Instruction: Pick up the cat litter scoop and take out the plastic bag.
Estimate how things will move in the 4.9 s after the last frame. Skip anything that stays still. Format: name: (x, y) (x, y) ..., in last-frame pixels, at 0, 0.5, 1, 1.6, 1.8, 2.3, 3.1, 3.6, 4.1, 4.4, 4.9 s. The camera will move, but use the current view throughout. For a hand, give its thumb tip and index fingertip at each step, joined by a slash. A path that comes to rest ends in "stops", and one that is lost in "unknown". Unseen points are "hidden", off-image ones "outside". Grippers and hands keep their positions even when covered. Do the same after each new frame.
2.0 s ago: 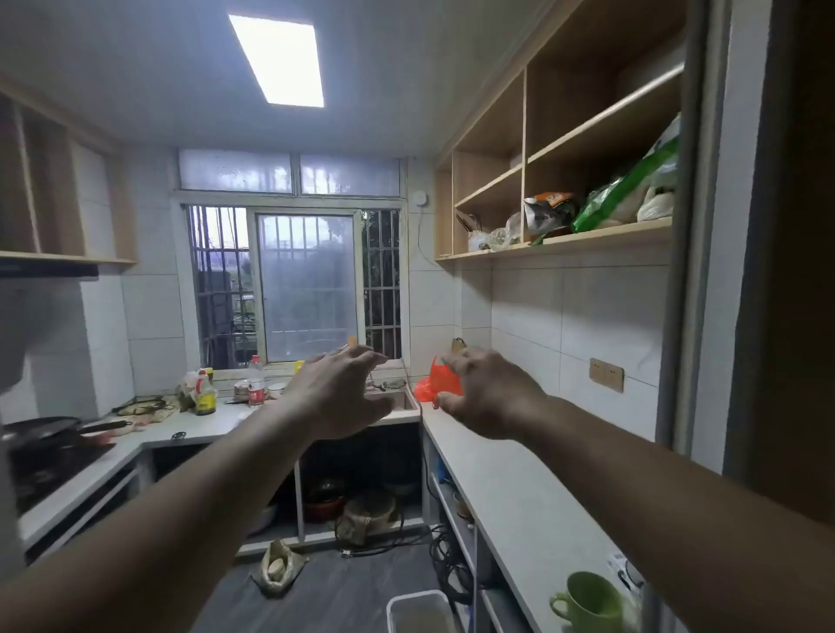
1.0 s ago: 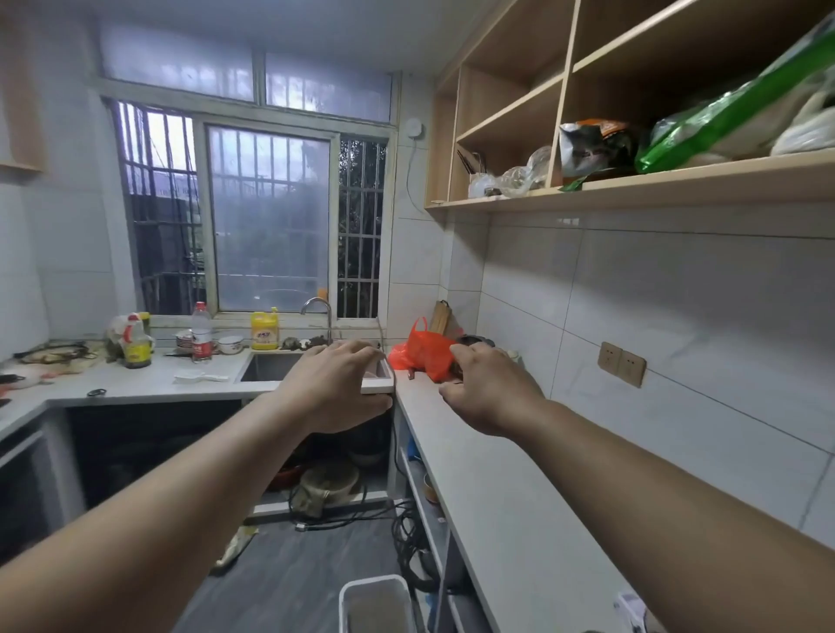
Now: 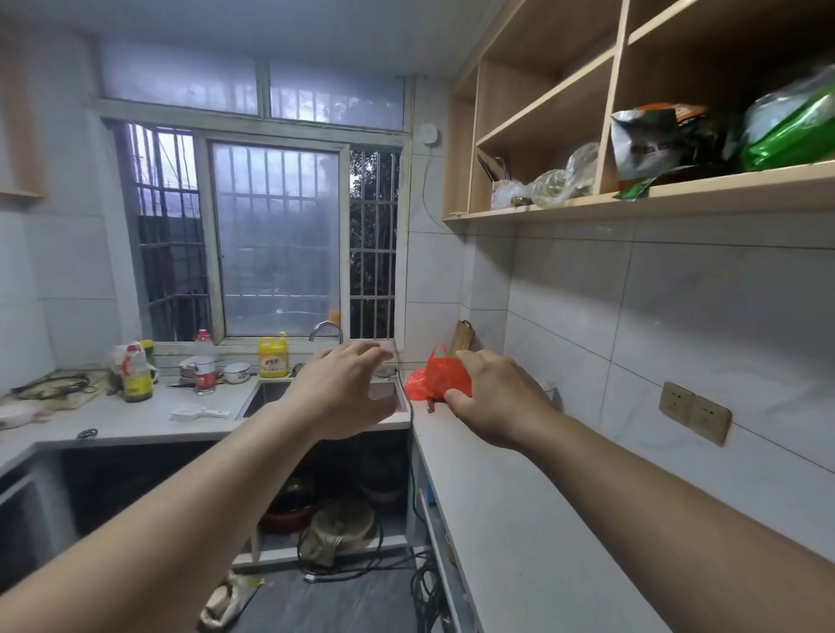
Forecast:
left hand: (404, 395)/(397, 345) (356, 399)/(357, 357) (281, 392)/(290, 363) (217, 413)/(215, 385) (181, 414)/(177, 387) (114, 410)/(112, 389) (161, 384)/(160, 371) (173, 390)/(173, 382) (168, 402)/(171, 399) (165, 407)/(170, 404) (162, 407)/(168, 404)
right hand: (446, 386)/(458, 358) (399, 382)/(413, 355) (323, 374)/(339, 355) (254, 389)/(265, 368) (220, 392)/(230, 371) (156, 391)/(169, 379) (191, 378)/(199, 375) (202, 384)/(209, 384) (204, 396)/(207, 398) (205, 402)/(208, 402) (207, 405)/(209, 407)

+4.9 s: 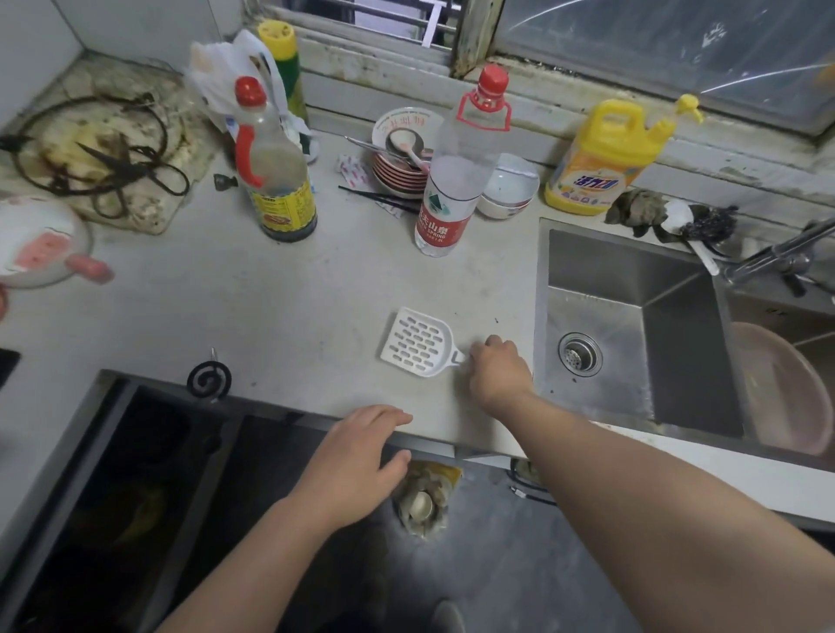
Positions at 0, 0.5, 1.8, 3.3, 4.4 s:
white slotted cat litter scoop: (433, 347) (577, 350) hidden hidden hidden
left hand: (409, 448)/(413, 408) (558, 479)/(548, 412) outside unknown
right hand: (482, 364)/(478, 358) (554, 415)/(579, 438) outside unknown

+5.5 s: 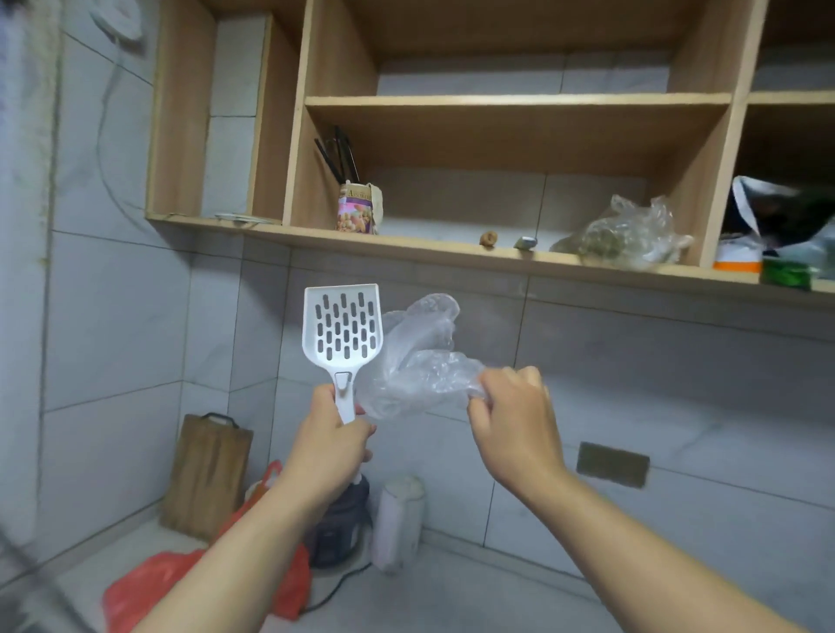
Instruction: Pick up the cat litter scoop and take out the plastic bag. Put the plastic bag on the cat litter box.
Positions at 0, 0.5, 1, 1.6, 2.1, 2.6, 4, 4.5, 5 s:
white slotted cat litter scoop: (343, 339) (410, 523) outside outside hidden hidden outside outside outside
empty clear plastic bag: (417, 363) outside outside hidden hidden hidden outside outside outside
left hand: (367, 423)/(359, 401) outside/(435, 622) outside unknown
right hand: (483, 398)/(494, 415) outside outside unknown

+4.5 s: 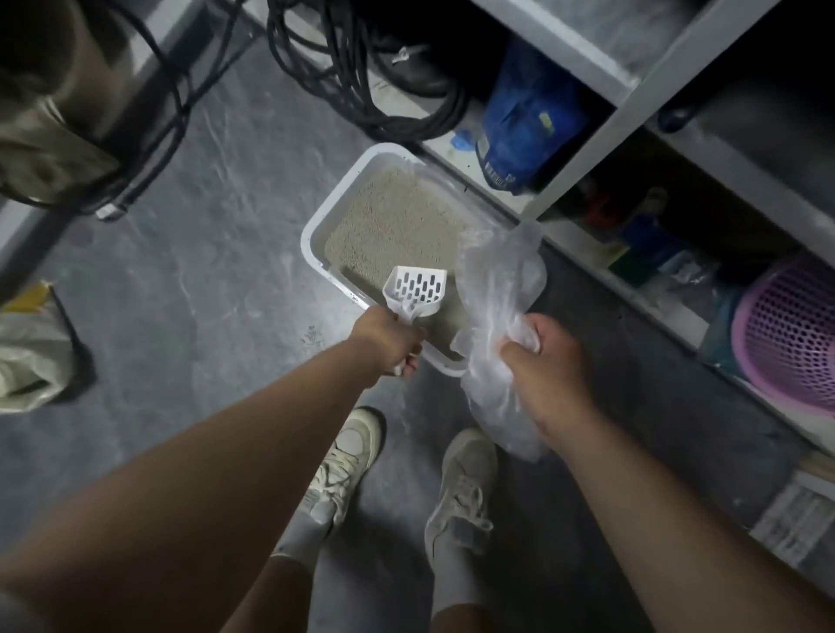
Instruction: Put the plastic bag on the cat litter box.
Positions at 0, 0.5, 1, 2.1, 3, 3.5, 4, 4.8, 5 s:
white slotted cat litter scoop: (414, 296) (413, 305) hidden (392, 311) stops
empty clear plastic bag: (500, 333) (490, 329) (466, 324) (94, 410) (141, 412) (206, 390) (205, 383) (178, 408) (175, 392)
left hand: (418, 334)/(417, 335) (413, 320)/(410, 322) (389, 285)/(374, 290) (156, 444)/(110, 423) (128, 430)/(105, 418) (200, 390)/(180, 403) (190, 393)/(172, 406) (177, 402)/(101, 342) (138, 378)/(68, 333)
right hand: (507, 342)/(503, 326) (491, 336)/(490, 318) (473, 329)/(471, 310) (118, 385)/(126, 384) (211, 387)/(186, 392) (223, 361)/(277, 331) (236, 383)/(228, 391) (200, 375)/(191, 397) (204, 370)/(205, 390)

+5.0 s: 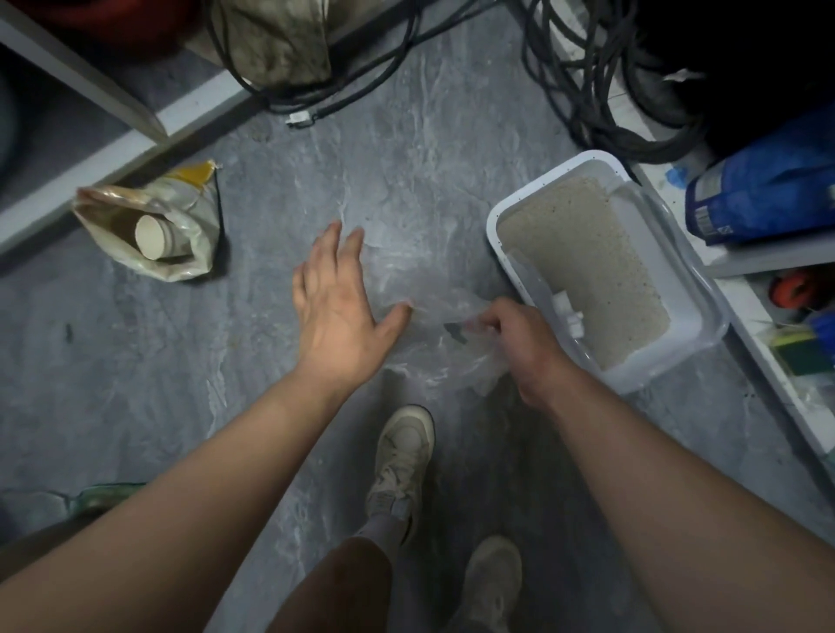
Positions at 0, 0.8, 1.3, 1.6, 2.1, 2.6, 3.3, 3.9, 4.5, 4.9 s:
empty clear plastic bag: (437, 326) (416, 335) (417, 361) (422, 363) (419, 358) (418, 360) (404, 376) (428, 365) (436, 366) (442, 342)
left hand: (407, 300)/(359, 234) (412, 263)/(397, 243) (424, 354)/(412, 288) (421, 368)/(408, 281) (418, 305)/(413, 300) (405, 292)/(399, 290) (414, 293)/(412, 291) (427, 313)/(422, 291) (419, 336)/(436, 329) (412, 333)/(422, 295)
right hand: (480, 316)/(466, 335) (466, 304)/(463, 301) (461, 314)/(458, 308) (470, 324)/(462, 311) (466, 304)/(469, 303) (465, 313)/(467, 299) (429, 348)/(419, 336) (439, 353)/(439, 330) (444, 354)/(442, 322) (455, 363)/(462, 305)

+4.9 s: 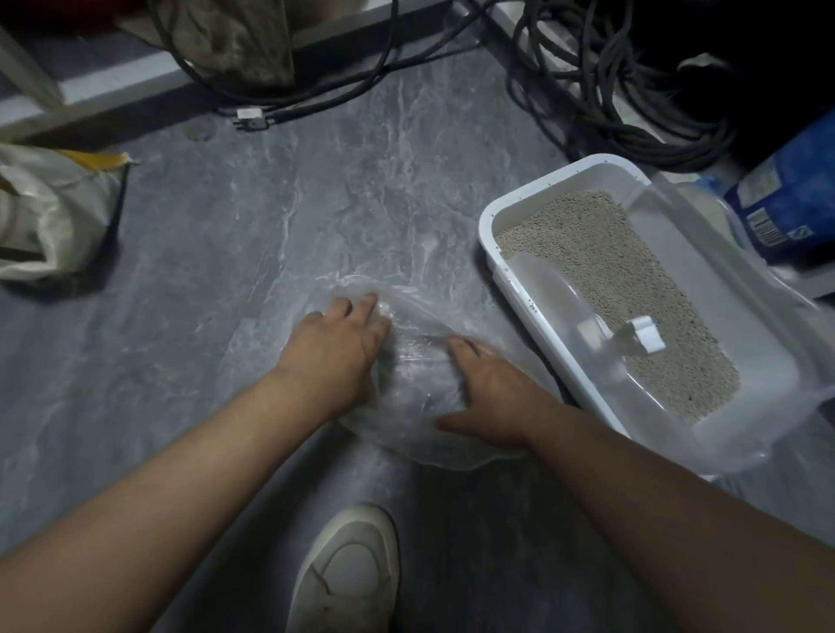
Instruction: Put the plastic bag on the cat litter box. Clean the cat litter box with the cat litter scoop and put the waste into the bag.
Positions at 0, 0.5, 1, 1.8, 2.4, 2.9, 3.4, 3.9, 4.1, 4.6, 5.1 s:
white slotted cat litter scoop: (620, 337) (620, 337) (620, 337) (620, 337) (620, 337) (635, 348) (651, 358) (674, 387) (740, 349) (721, 335) (704, 318)
empty clear plastic bag: (415, 378) (417, 377) (413, 380) (421, 385) (431, 380) (449, 372) (464, 375) stops
left hand: (367, 368)/(386, 311) (387, 392)/(405, 335) (376, 351)/(400, 331) (412, 352)/(413, 325) (451, 359)/(447, 295) (511, 338)/(476, 305) (573, 284)/(524, 301) (587, 277)/(552, 316) (587, 277)/(553, 322) (581, 278)/(560, 320) (587, 276)/(564, 318)
right hand: (436, 422)/(447, 333) (426, 400)/(441, 329) (441, 363)/(443, 340) (424, 378)/(439, 332) (448, 386)/(444, 358) (610, 310)/(628, 289) (738, 347)/(724, 365) (751, 383)/(766, 401) outside (791, 367)/(771, 359) (783, 360)/(768, 347)

